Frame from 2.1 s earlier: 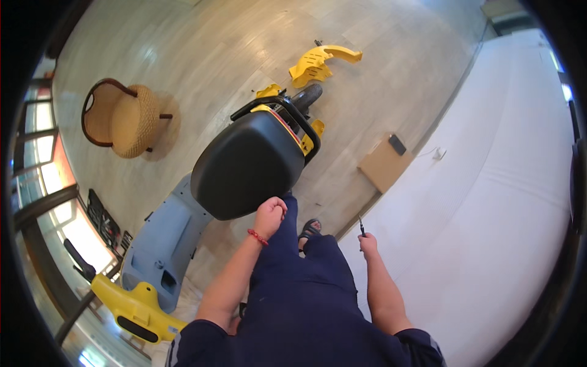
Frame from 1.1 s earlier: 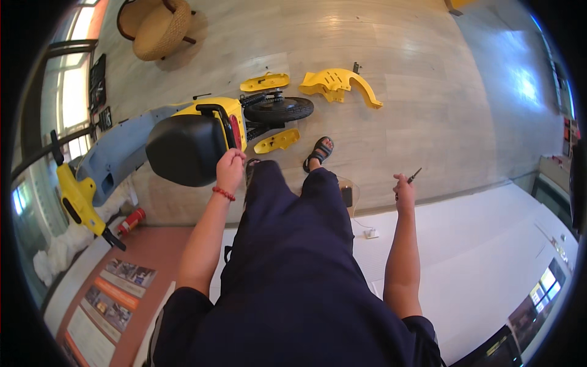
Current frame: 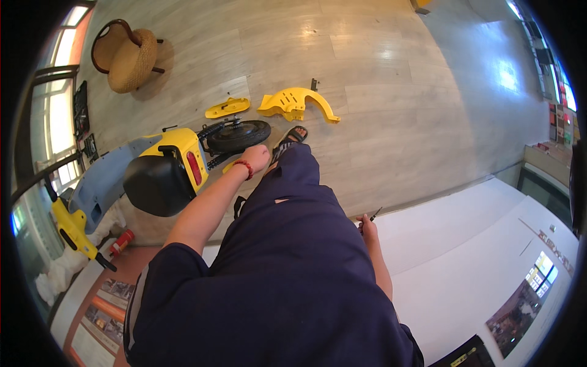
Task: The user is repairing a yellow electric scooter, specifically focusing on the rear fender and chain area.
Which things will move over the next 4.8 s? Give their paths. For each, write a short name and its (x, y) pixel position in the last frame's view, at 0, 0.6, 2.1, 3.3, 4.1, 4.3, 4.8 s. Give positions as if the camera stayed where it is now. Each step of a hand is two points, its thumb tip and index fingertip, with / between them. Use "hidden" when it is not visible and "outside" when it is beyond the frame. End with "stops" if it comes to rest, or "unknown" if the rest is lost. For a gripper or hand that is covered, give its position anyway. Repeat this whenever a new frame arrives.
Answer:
yellow rear fender: (295, 98) (295, 98) (295, 98) (290, 99) (330, 93) (342, 96) (340, 61)
black-handled screwdriver: (372, 218) (406, 158) (333, 122) (312, 111) (397, 74) (411, 49) (442, 24)
left hand: (265, 153)/(266, 156) (269, 147)/(268, 150) (311, 196)/(312, 197) (309, 197)/(307, 198) (302, 160)/(308, 160) (297, 118)/(313, 116) (357, 133)/(336, 102)
right hand: (365, 214)/(357, 218) (398, 154)/(390, 159) (325, 127)/(324, 131) (312, 104)/(309, 104) (387, 79)/(380, 77) (401, 61)/(386, 54) (415, 15)/(402, 14)

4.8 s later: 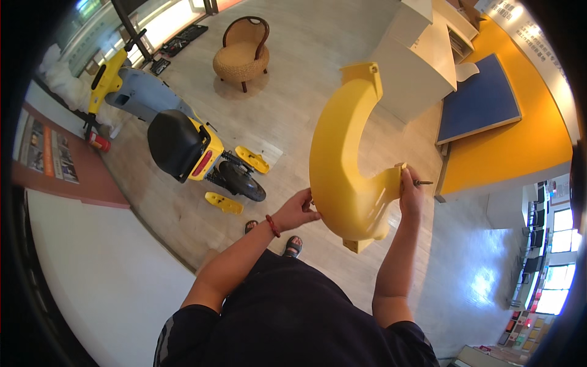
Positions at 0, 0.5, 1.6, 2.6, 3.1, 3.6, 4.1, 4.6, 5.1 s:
yellow rear fender: (343, 170) (341, 199) (294, 195) (280, 209) (276, 209) (339, 186) (330, 184) (284, 188) (260, 196)
black-handled screwdriver: (419, 183) (422, 190) (390, 186) (400, 212) (396, 211) (381, 180) (379, 179) (340, 219) (327, 223)
left hand: (321, 217)/(323, 193) (297, 141)/(316, 130) (258, 147)/(285, 140) unknown
right hand: (405, 170)/(398, 166) (406, 185)/(400, 191) (369, 179)/(362, 182) (377, 196)/(372, 200) (372, 196)/(368, 200) (362, 169)/(352, 175) (365, 164)/(356, 165) (319, 222)/(322, 199) (312, 221)/(317, 221)

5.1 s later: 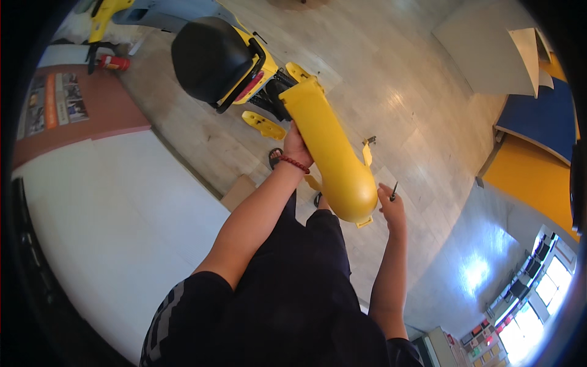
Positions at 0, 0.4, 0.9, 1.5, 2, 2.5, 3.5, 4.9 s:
yellow rear fender: (334, 156) (301, 149) (296, 138) (292, 125) (293, 118) stops
black-handled screwdriver: (393, 195) (353, 200) (343, 181) (332, 167) (319, 161) (325, 154) (323, 148) (334, 153)
left hand: (299, 116)/(314, 112) (274, 115)/(286, 112) (273, 111)/(276, 109) (262, 98)/(270, 100) (271, 92)/(267, 98) (273, 97)/(265, 102) (267, 88)/(264, 97) (274, 91)/(268, 104)
right hand: (379, 190)/(381, 187) (346, 192)/(340, 199) (344, 171)/(337, 172) (332, 157)/(329, 162) (322, 146)/(319, 153) (321, 146)/(317, 151) (319, 138)/(315, 145) (327, 146)/(325, 150)

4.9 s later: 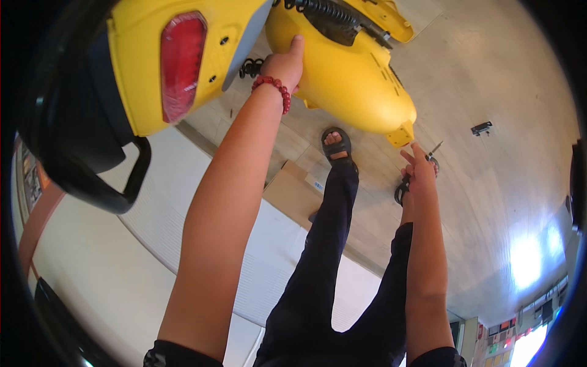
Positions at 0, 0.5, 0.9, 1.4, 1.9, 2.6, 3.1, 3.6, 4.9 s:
yellow rear fender: (347, 83) (343, 86) (336, 96) (335, 101) (337, 104) (341, 108) (335, 100) (340, 105) (336, 106)
black-handled screwdriver: (427, 158) (416, 147) (403, 153) (403, 156) (405, 158) (412, 165) (406, 158) stops
left hand: (298, 36)/(295, 62) (287, 40)/(285, 69) (271, 45)/(264, 75) (267, 53)/(259, 82) (273, 56)/(265, 82) (278, 57)/(267, 86) (264, 49)/(261, 74) (277, 58)/(274, 80) (274, 60)/(264, 81)
right hand: (417, 144)/(410, 147) (404, 134)/(399, 144) (395, 134)/(388, 147) (396, 137)/(387, 150) (399, 141)/(390, 151) (405, 147)/(395, 160) (400, 140)/(389, 151) (402, 144)/(393, 154) (398, 141)/(390, 155)

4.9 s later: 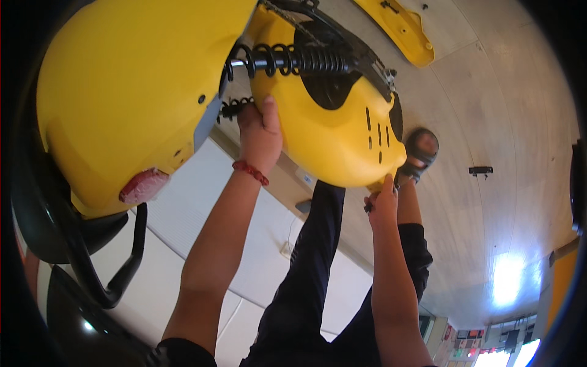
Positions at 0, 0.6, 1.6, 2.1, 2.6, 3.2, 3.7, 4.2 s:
yellow rear fender: (330, 136) (328, 133) (330, 139) (332, 136) (334, 142) (333, 125) (348, 123) (345, 129)
black-handled screwdriver: (393, 191) (389, 187) (385, 184) (380, 184) (385, 183) (437, 231) (399, 268) (388, 250)
left hand: (267, 96)/(260, 104) (267, 98)/(260, 101) (248, 99)/(256, 103) (244, 95)/(252, 98) (249, 97)/(261, 106) (275, 89)/(263, 94) (300, 84)/(282, 87) (318, 195)/(322, 193)
right hand: (389, 172)/(379, 180) (387, 170)/(376, 175) (385, 169)/(376, 173) (379, 171)/(373, 171) (386, 169)/(377, 170) (428, 221)/(421, 215) (397, 267)/(400, 262) (388, 253)/(392, 249)

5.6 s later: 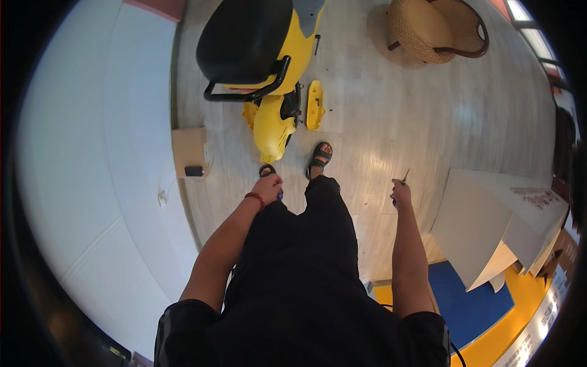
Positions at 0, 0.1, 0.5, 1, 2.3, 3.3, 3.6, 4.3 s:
black-handled screwdriver: (403, 182) (403, 180) (362, 202) (354, 209) (397, 176) (361, 140) (343, 125) (328, 114)
left hand: (279, 184)/(279, 183) (283, 188)/(284, 188) (243, 205)/(244, 205) (235, 214)/(237, 213) (273, 216)/(274, 217) (331, 156)/(332, 156) (333, 139)/(333, 140) (330, 125)/(325, 122)
right hand: (394, 180)/(392, 182) (393, 177)/(391, 179) (352, 204)/(353, 207) (346, 211)/(345, 212) (387, 180)/(387, 182) (360, 141)/(360, 141) (342, 130)/(343, 131) (328, 123)/(328, 122)

